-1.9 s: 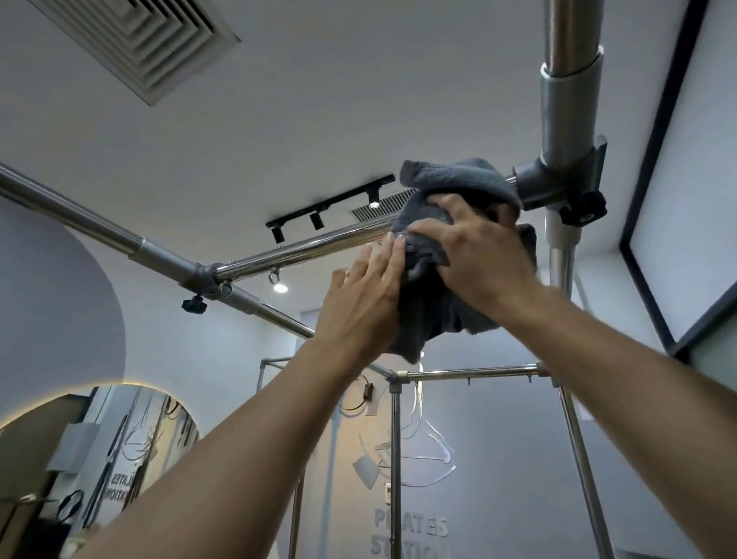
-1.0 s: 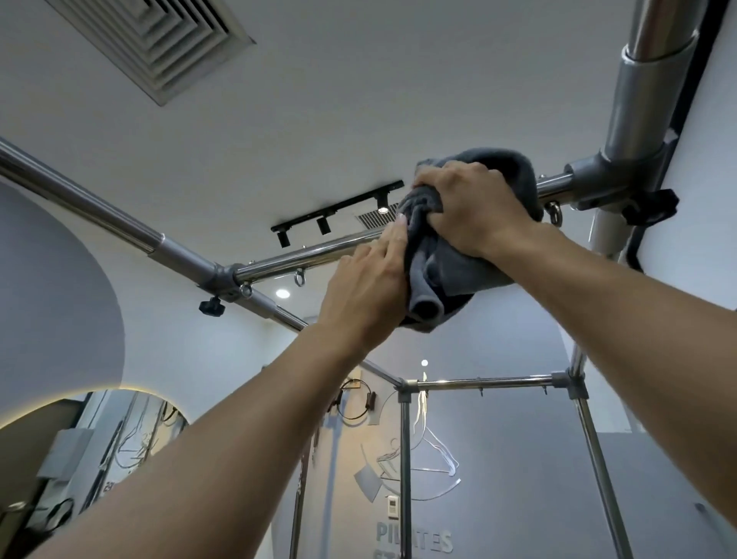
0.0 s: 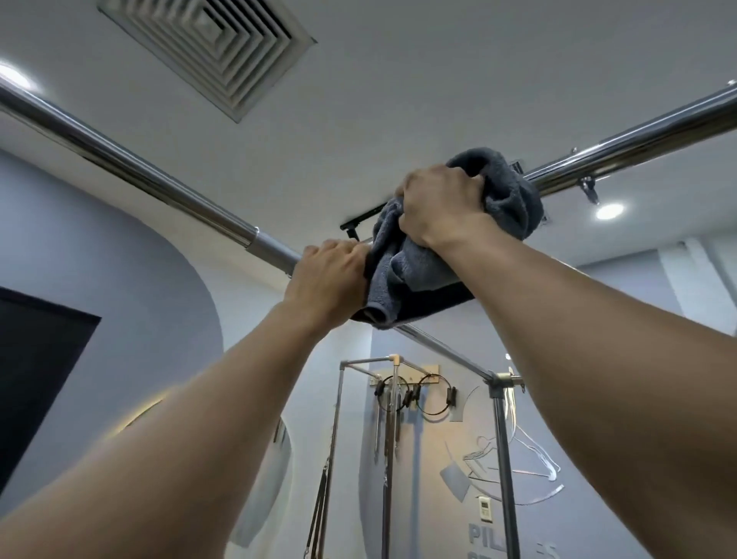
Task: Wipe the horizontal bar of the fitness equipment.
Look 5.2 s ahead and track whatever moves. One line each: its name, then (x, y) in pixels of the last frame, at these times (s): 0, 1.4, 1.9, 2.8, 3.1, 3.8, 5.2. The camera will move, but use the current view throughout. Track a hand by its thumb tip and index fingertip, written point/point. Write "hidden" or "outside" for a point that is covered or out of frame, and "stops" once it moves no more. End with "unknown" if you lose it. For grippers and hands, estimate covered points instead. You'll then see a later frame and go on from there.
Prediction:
gray towel: (443, 240) (360, 267) (360, 279) (402, 271) (426, 261) (597, 181) (535, 156)
left hand: (366, 267)/(365, 258) (228, 240)/(242, 221) (225, 237)/(246, 213) (231, 252)/(243, 222) (231, 269)/(240, 228) (475, 161)/(468, 141) (557, 224)/(460, 0)
right hand: (413, 205)/(405, 201) (341, 228)/(334, 229) (335, 241)/(328, 245) (381, 227)/(372, 223) (405, 217)/(390, 208) (567, 125)/(547, 123) outside

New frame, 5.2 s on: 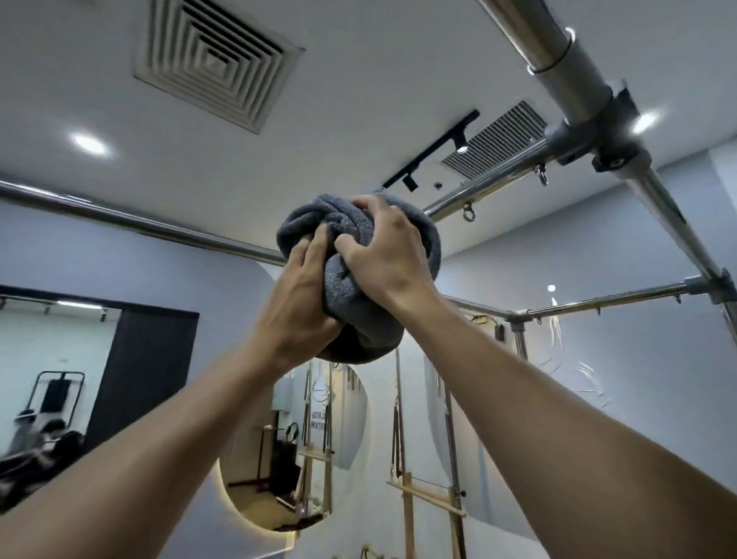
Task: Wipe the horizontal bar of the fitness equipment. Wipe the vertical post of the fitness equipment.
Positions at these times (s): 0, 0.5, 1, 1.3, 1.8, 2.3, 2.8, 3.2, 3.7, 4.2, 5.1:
gray towel: (355, 274) (189, 288) hidden hidden hidden hidden hidden hidden hidden hidden hidden
left hand: (355, 302)/(325, 219) (186, 329)/(179, 192) unknown
right hand: (335, 233)/(345, 201) (180, 204)/(201, 179) unknown

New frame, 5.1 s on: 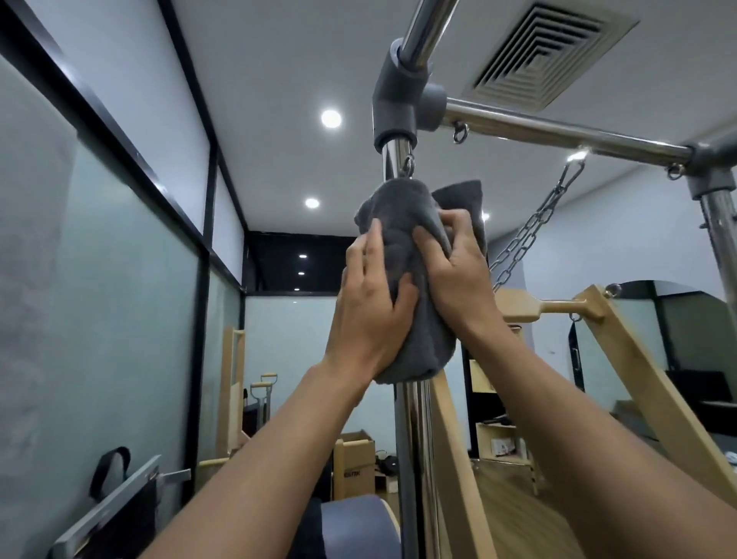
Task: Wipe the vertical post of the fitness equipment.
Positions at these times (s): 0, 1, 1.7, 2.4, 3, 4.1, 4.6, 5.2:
gray towel: (415, 279) (416, 474) (422, 495) outside outside outside outside outside
left hand: (408, 268)/(377, 216) (422, 471)/(416, 401) (412, 490)/(372, 416) outside/(386, 513) outside/(386, 510) outside outside outside
right hand: (414, 229)/(420, 223) (444, 439)/(448, 447) (429, 452)/(439, 446) outside/(452, 551) (447, 548)/(450, 531) outside outside outside

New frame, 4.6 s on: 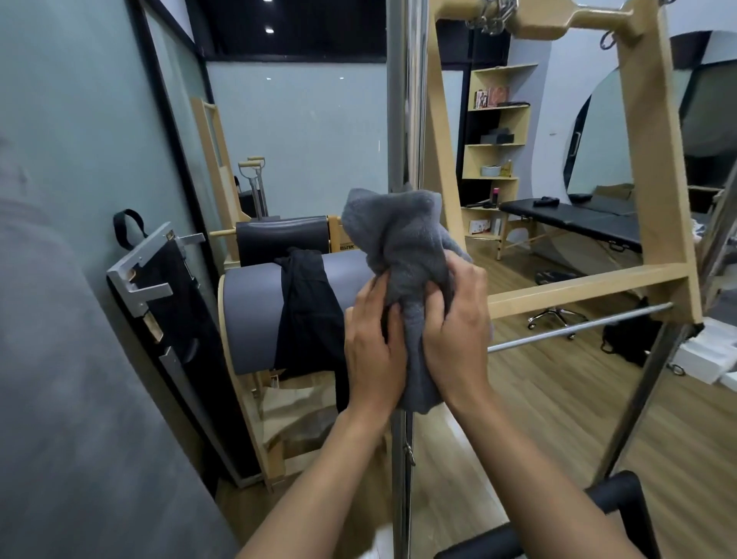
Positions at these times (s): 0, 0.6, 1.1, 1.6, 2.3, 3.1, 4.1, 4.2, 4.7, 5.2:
gray towel: (408, 284) (422, 356) (399, 358) (409, 349) (407, 330) (412, 371) (396, 425) (401, 411) (397, 434) (394, 431)
left hand: (394, 302)/(387, 268) (384, 361)/(407, 314) (387, 322)/(405, 289) (383, 291)/(371, 282) (401, 331)/(375, 285) (407, 370)/(385, 328) (386, 416)/(381, 367) (383, 396)/(377, 350) (378, 419)/(376, 380) (375, 409)/(370, 376)
right hand: (436, 284)/(438, 261) (459, 345)/(505, 329) (418, 337)/(433, 299) (437, 289)/(434, 280) (398, 321)/(431, 287) (408, 339)/(425, 320) (412, 386)/(417, 368) (413, 363)/(417, 342) (412, 404)/(419, 378) (412, 406)/(417, 378)

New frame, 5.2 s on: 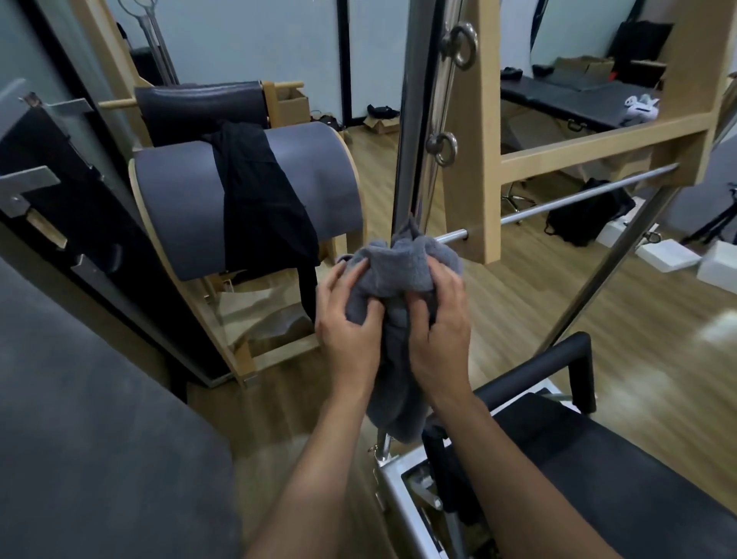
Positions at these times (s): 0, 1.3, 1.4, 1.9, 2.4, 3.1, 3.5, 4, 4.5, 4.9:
gray towel: (398, 323) (409, 394) (411, 413) (405, 403) (399, 414) (396, 376) (389, 431) (376, 412) (375, 415) (376, 429)
left hand: (372, 300)/(364, 262) (399, 375)/(394, 351) (395, 378)/(392, 355) (381, 357)/(379, 337) (380, 364)/(381, 347) (375, 376)/(375, 358) (373, 419)/(374, 403) (360, 394)/(366, 378) (360, 396)/(368, 379) (361, 410)/(369, 395)
right hand: (419, 293)/(424, 259) (431, 357)/(416, 344) (432, 364)/(418, 349) (425, 348)/(426, 331) (416, 353)/(417, 345) (418, 363)/(416, 354) (411, 414)/(410, 406) (384, 402)/(393, 399) (382, 407)/(388, 402) (380, 427)/(388, 422)

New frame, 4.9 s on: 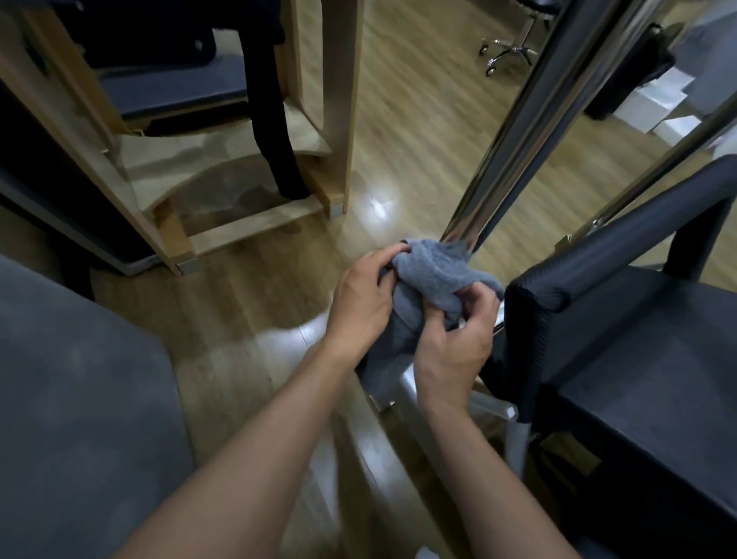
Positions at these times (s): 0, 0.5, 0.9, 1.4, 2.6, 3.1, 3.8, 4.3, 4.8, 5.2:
gray towel: (424, 300) (412, 332) (397, 341) (397, 351) (246, 63) outside outside outside outside outside
left hand: (390, 270)/(403, 242) (385, 308)/(390, 280) (376, 317)/(388, 301) (375, 326)/(382, 307) (240, 2)/(233, 38) outside outside outside outside outside
right hand: (437, 295)/(454, 283) (429, 319)/(443, 309) (404, 339)/(416, 333) (413, 338)/(425, 332) outside outside outside outside outside outside

